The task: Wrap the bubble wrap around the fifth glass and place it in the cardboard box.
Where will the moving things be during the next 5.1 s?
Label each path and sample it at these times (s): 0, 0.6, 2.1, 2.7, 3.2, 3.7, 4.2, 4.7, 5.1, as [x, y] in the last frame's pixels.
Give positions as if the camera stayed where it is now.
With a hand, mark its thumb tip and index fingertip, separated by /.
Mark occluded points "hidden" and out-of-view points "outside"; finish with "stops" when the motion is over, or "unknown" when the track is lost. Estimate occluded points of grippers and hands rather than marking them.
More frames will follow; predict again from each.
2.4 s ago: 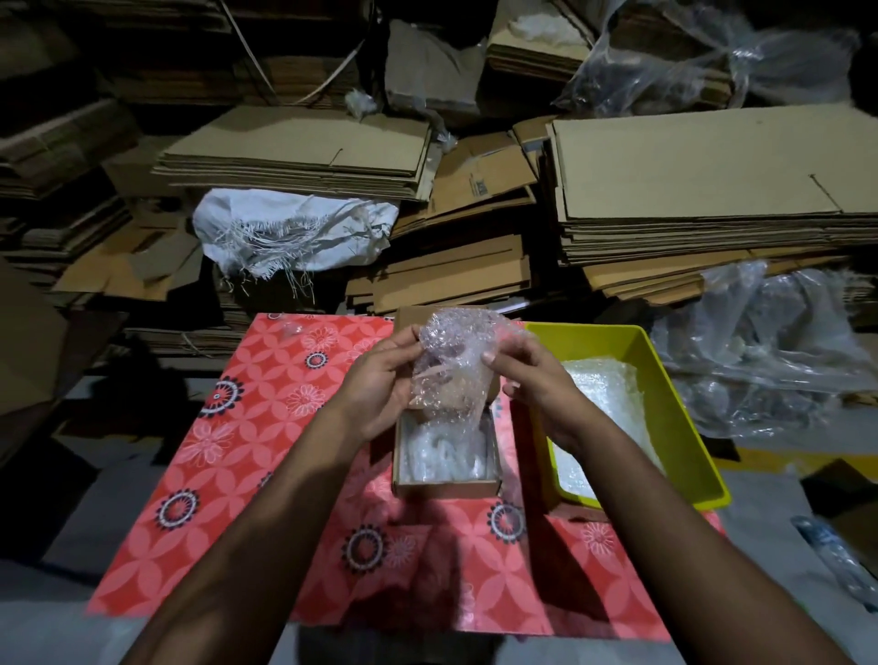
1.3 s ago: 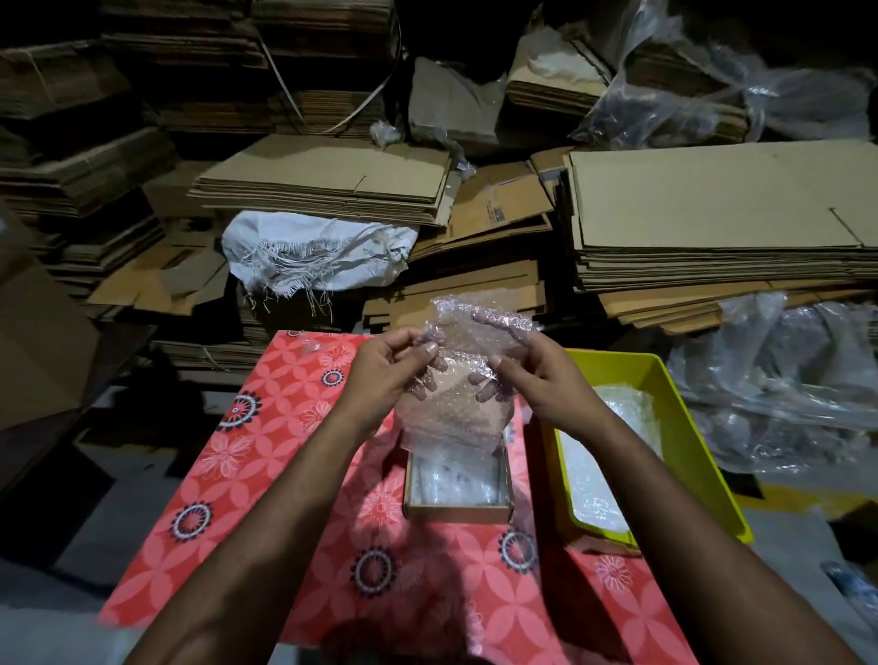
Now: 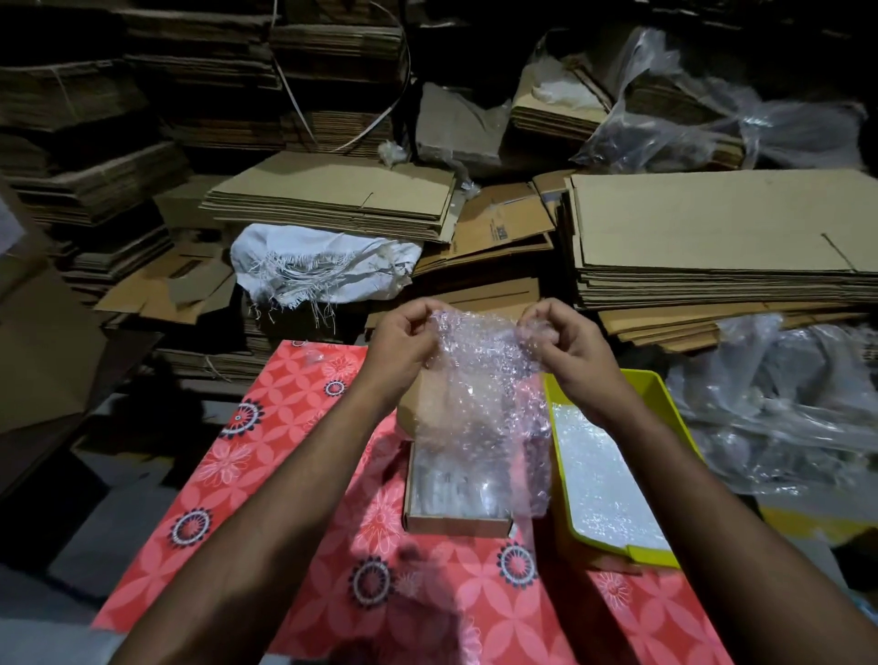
clear bubble wrap sheet: [480, 398] [483, 378] [472, 355] [452, 396] [425, 404] [422, 401] [454, 397] [493, 414] [483, 436]
left hand: [450, 326]/[457, 318] [468, 311]/[467, 302] [454, 341]/[448, 325] [396, 380]/[419, 362] [363, 390]/[389, 365] [361, 336]/[375, 332] [428, 368]/[435, 353] [449, 405]/[466, 398] [458, 443]/[449, 415]
right hand: [518, 335]/[520, 329] [538, 336]/[521, 327] [497, 344]/[495, 344] [479, 383]/[471, 369] [454, 389]/[438, 350] [486, 386]/[446, 375] [465, 398]/[478, 403] [529, 419]/[509, 412] [509, 441]/[501, 412]

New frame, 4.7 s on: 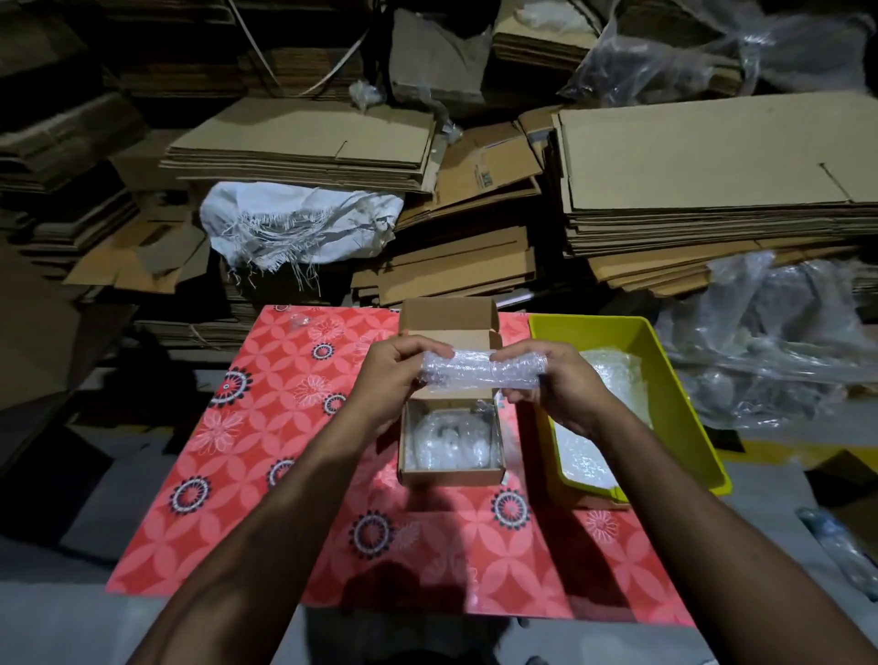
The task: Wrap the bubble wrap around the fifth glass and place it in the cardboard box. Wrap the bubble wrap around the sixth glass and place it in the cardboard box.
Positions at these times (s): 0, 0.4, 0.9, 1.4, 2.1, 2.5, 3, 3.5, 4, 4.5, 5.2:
clear bubble wrap sheet: [480, 370] [471, 392] [445, 426] [414, 427] [412, 433] [410, 435] [412, 435] [416, 418] hidden hidden hidden
clear bubble wrap sheet: [610, 404] [610, 404] [610, 404] [610, 404] [610, 404] [610, 404] [610, 404] [610, 404] [595, 407] [571, 374] [458, 354]
left hand: [435, 364]/[451, 356] [446, 400]/[436, 373] [407, 446]/[419, 435] [409, 450]/[406, 444] [423, 473]/[418, 472] [425, 497]/[417, 469] [419, 501]/[415, 471] [435, 451]/[436, 438] [477, 405]/[488, 403] [525, 363]/[537, 375] [430, 337]/[439, 322]
right hand: [517, 373]/[496, 367] [498, 395]/[489, 367] [480, 411]/[465, 414] [423, 418]/[419, 403] [417, 412]/[425, 418] [426, 420]/[416, 421] [435, 433]/[419, 420] [592, 399]/[608, 395] [610, 416]/[611, 410] [601, 408]/[609, 396] [505, 331]/[475, 350]

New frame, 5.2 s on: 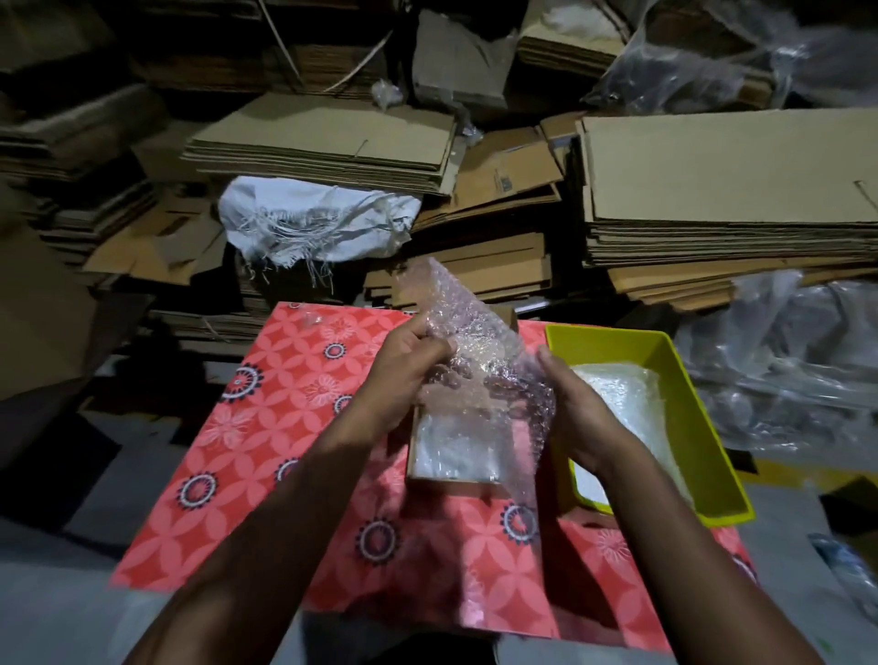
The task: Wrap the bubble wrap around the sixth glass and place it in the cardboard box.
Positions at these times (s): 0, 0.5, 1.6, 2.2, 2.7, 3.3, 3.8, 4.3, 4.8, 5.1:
clear bubble wrap sheet: [483, 367] [466, 373] [442, 344] [444, 328] [451, 326] [461, 344] [475, 361] [473, 379] [478, 365] [480, 380]
left hand: [451, 346]/[460, 331] [418, 335]/[430, 337] [417, 283]/[435, 275] [393, 254]/[399, 233] [410, 255]/[418, 271] [437, 292]/[441, 294] [439, 345]/[437, 333] [410, 309]/[427, 312] [441, 345]/[445, 341] [429, 376]/[441, 358]
right hand: [530, 344]/[495, 361] [499, 350]/[484, 353] [486, 331]/[494, 292] [469, 321]/[498, 271] [475, 299]/[489, 297] [481, 323]/[478, 328] [500, 348]/[493, 339] [538, 366]/[493, 365] [499, 367]/[498, 371] [522, 382]/[505, 370]

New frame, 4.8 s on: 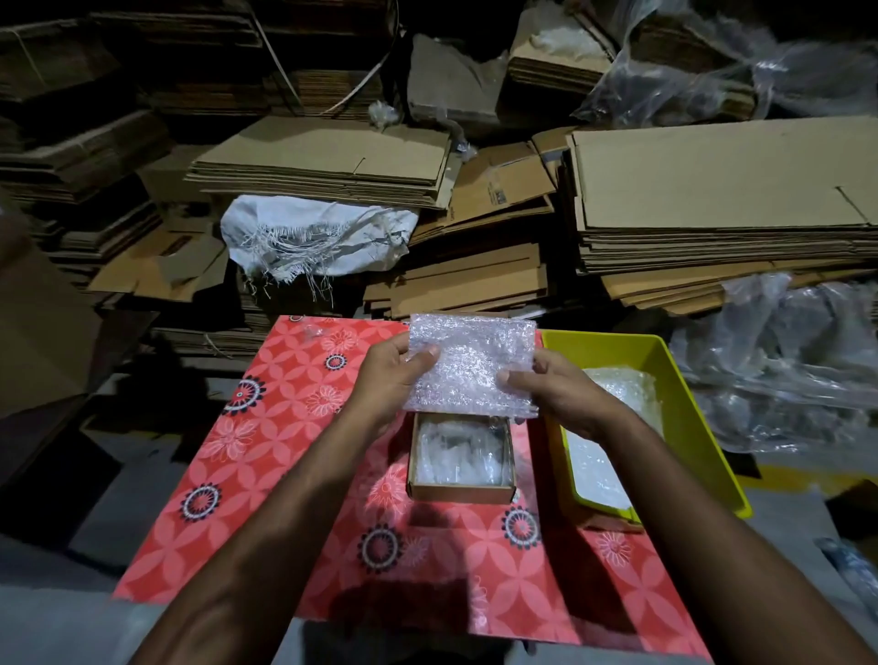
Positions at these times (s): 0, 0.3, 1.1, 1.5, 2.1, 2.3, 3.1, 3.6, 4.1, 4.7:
clear bubble wrap sheet: [472, 365] [476, 379] [446, 400] [445, 424] [460, 469] [467, 463] [498, 432] [495, 438] stops
left hand: [438, 349]/[441, 346] [426, 380]/[438, 362] [407, 393]/[412, 386] [412, 405]/[416, 410] [426, 473]/[433, 465] [433, 455]/[444, 448] [489, 459]/[485, 434] [481, 460]/[479, 426] [478, 457]/[476, 429] [472, 454]/[474, 425]
right hand: [494, 369]/[494, 374] [518, 385]/[500, 372] [484, 406]/[473, 391] [485, 421]/[479, 428] [502, 476]/[490, 468] [508, 477]/[503, 468] [495, 461]/[501, 451] [499, 462]/[506, 456] [500, 464]/[498, 438] [506, 448]/[502, 436]

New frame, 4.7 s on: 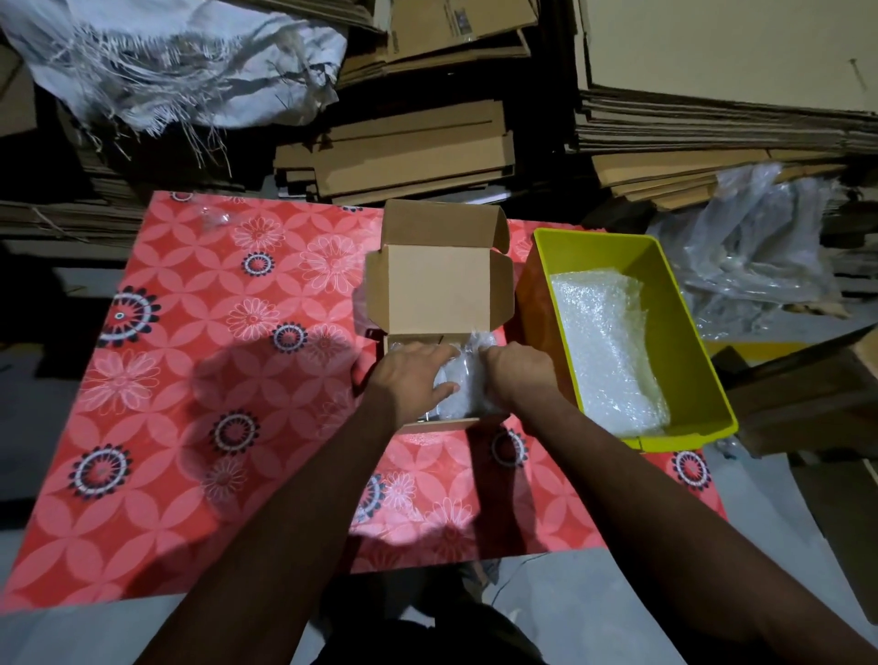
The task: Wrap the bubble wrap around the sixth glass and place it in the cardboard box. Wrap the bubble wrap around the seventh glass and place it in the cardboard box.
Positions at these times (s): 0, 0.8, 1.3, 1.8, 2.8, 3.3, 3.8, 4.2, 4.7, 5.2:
clear bubble wrap sheet: [606, 351] [606, 351] [606, 351] [606, 351] [589, 347] [650, 352] [647, 277] [568, 239] [545, 268] [556, 217]
left hand: [456, 382]/[455, 347] [453, 383]/[463, 356] [452, 384]/[465, 355] [454, 382]/[466, 354] [520, 357]/[517, 344] [612, 339]/[580, 319] [605, 211]/[609, 205] [561, 205]/[539, 123] [513, 123]/[494, 112] [541, 165]/[540, 151]
right hand: [494, 372]/[488, 358] [493, 378]/[473, 343] [502, 394]/[494, 356] [508, 391]/[499, 389] [588, 385]/[594, 365] [643, 312]/[643, 313] [645, 286]/[626, 253] [600, 218]/[589, 186] [611, 155]/[607, 162] [621, 114]/[650, 25]

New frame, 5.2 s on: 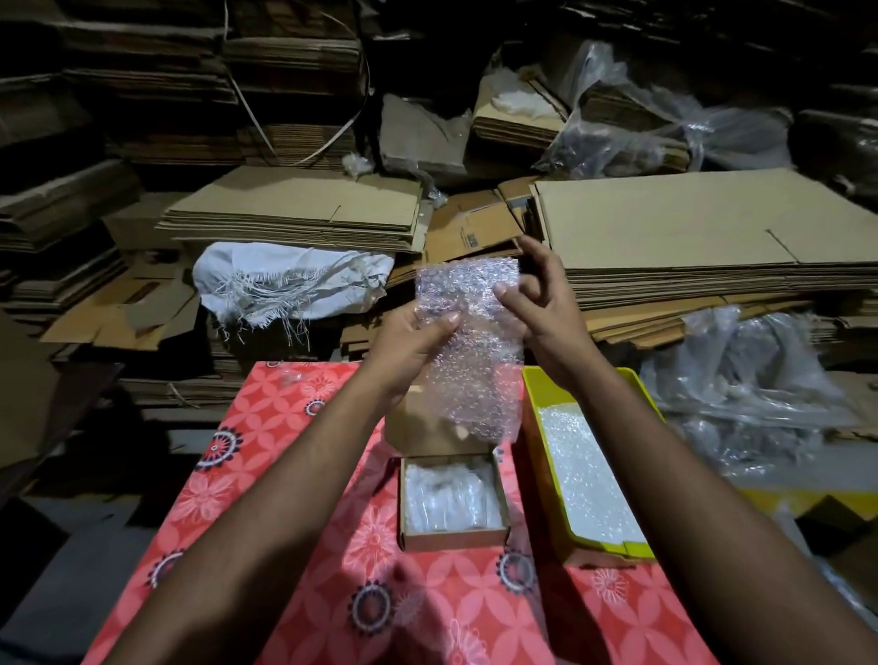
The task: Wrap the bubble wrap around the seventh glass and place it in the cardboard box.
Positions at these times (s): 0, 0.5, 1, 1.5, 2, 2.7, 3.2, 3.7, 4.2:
clear bubble wrap sheet: [469, 346] [476, 348] [481, 377] [475, 401] [459, 465] [451, 510] [449, 520] [444, 520] [433, 523]
left hand: [460, 320]/[462, 313] [455, 349]/[455, 331] [456, 335]/[454, 342] [449, 401]/[449, 383] [443, 466]/[439, 442] [425, 501]/[432, 504] [429, 525]/[437, 510] [424, 527]/[427, 525] [410, 513]/[436, 495]
right hand: [489, 293]/[504, 253] [504, 354]/[494, 333] [524, 351]/[506, 351] [499, 401]/[485, 388] [484, 463]/[472, 454] [475, 510]/[471, 506] [475, 518]/[459, 510] [473, 575]/[458, 519] [447, 580]/[443, 520]

